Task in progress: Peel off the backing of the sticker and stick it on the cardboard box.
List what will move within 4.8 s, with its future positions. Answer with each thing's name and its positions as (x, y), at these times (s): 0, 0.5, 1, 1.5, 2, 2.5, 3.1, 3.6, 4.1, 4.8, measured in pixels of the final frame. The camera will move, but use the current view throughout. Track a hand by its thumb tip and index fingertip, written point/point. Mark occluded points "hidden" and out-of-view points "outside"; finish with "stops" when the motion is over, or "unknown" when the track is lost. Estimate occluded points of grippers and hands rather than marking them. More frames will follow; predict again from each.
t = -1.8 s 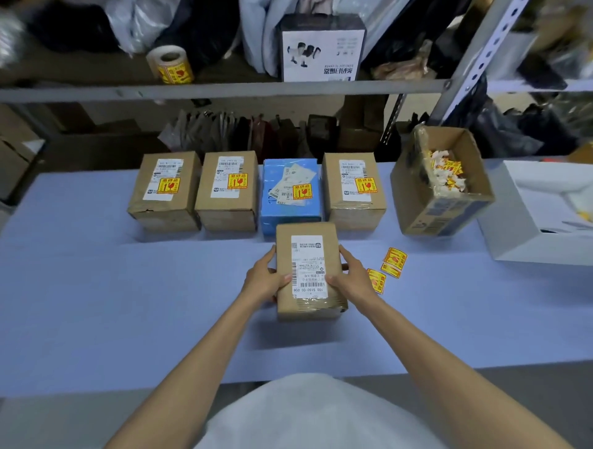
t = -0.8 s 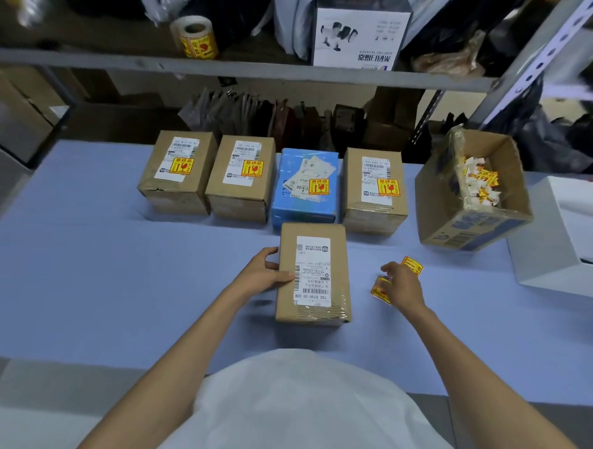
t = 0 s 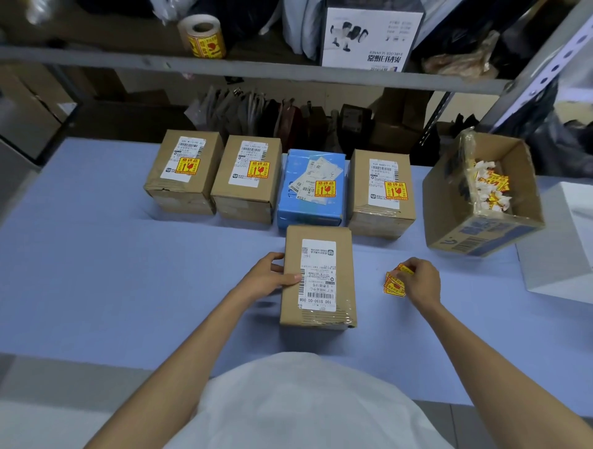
yellow and red fragile sticker: (404, 270) (392, 262) (322, 257) (315, 255) (321, 249) (320, 257) (327, 256) (329, 255) (332, 253) (325, 251)
left hand: (301, 277)/(288, 256) (300, 273)/(281, 242) (320, 237)/(319, 237) (307, 235)/(307, 236) (309, 244)/(309, 247) (311, 252)/(310, 249) (312, 253)/(313, 256) (313, 253)/(315, 256) (316, 250)/(317, 254) (319, 247)/(320, 250)
right hand: (395, 271)/(399, 272) (390, 260)/(396, 251) (320, 253)/(329, 246) (321, 250)/(327, 247) (335, 240)/(330, 233) (323, 252)/(325, 238) (329, 249)/(332, 237) stops

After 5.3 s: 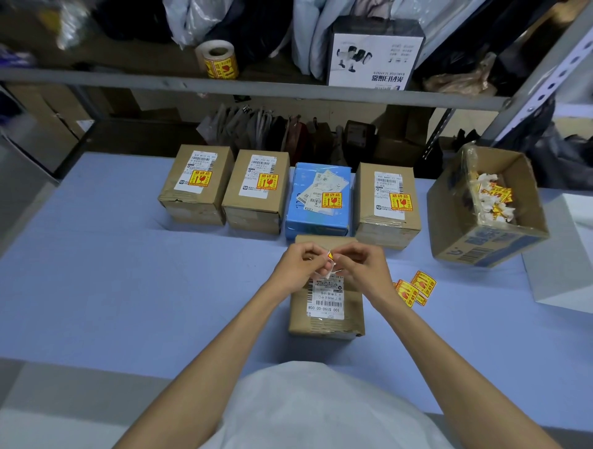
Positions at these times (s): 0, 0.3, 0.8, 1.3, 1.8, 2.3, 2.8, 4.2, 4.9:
yellow and red fragile sticker: (330, 260) (329, 261) (330, 260) (330, 256) (336, 254) (334, 250) (332, 248) (338, 242) (337, 262)
left hand: (328, 256)/(330, 257) (326, 257)/(327, 259) (327, 258)/(327, 259) (326, 248)/(318, 253) (307, 254)/(305, 252) (303, 244)/(312, 246) (299, 243)/(309, 251) (331, 241)/(326, 241) (330, 260)/(325, 261)
right hand: (333, 256)/(330, 255) (332, 258)/(331, 257) (334, 261)/(333, 253) (344, 254)/(342, 249) (355, 254)/(350, 249) (354, 252)/(348, 246) (353, 250)/(349, 244) (355, 238)/(352, 236) (351, 257)/(349, 262)

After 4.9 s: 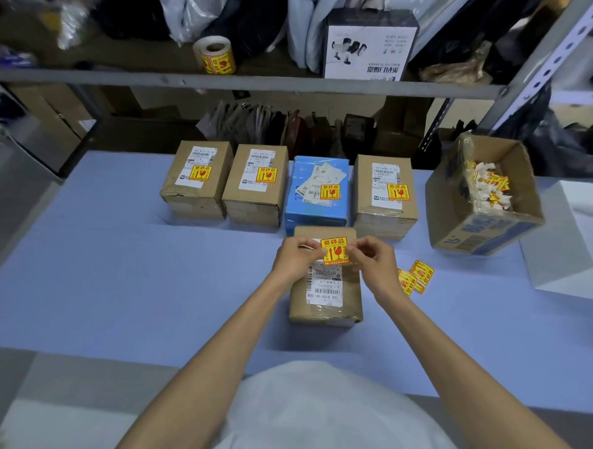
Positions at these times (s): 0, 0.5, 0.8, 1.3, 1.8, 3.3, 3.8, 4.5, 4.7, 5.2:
yellow and red fragile sticker: (335, 250) (340, 274) (339, 278) stops
white sticker backing paper: hidden hidden hidden hidden hidden (326, 250) (330, 242) (333, 231) (337, 235) (362, 231)
left hand: (328, 249)/(323, 250) (333, 269)/(314, 255) (331, 276)/(314, 261) (335, 277)/(317, 264) (337, 264)/(320, 262) (322, 248)/(319, 247) (326, 243)/(330, 236) (334, 225)/(330, 228) (336, 234)/(334, 233) (345, 232)/(344, 231)
right hand: (348, 246)/(347, 251) (352, 274)/(359, 263) (350, 280)/(366, 267) (349, 279)/(356, 271) (346, 268)/(362, 264) (318, 251)/(320, 241) (331, 241)/(332, 236) (337, 233)/(332, 232) (337, 238)/(341, 233) (344, 233)/(343, 232)

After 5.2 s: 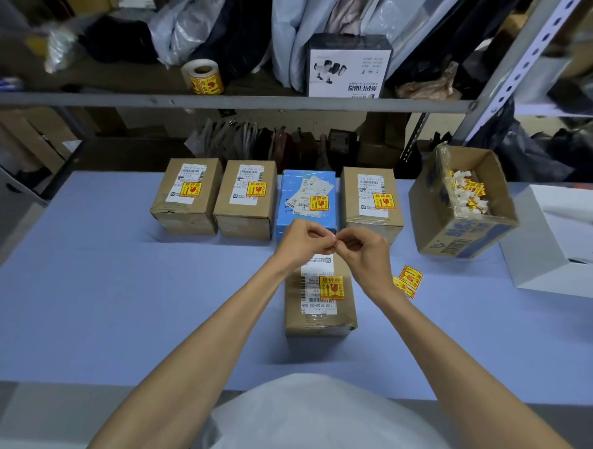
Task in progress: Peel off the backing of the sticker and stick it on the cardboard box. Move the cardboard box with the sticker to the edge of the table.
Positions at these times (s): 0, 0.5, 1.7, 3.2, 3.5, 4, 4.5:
brown cardboard box with white shipping label: (319, 289) (319, 289) (319, 289) (290, 292) (207, 295) (102, 261) (117, 191)
yellow and red fragile sticker: (331, 287) (331, 287) (331, 287) (304, 293) (217, 291) (110, 259) (120, 190)
white sticker backing paper: (352, 239) (375, 234) hidden hidden hidden hidden hidden
left hand: (335, 240)/(334, 240) (374, 244)/(372, 229) (418, 201)/(409, 187) (284, 294)/(258, 270) (193, 293)/(177, 282) (80, 271)/(67, 259) (97, 197)/(88, 183)
right hand: (334, 241)/(334, 241) (382, 241)/(379, 233) (463, 190)/(454, 189) (304, 292)/(313, 263) (218, 290)/(225, 264) (109, 258)/(118, 236) (123, 198)/(135, 182)

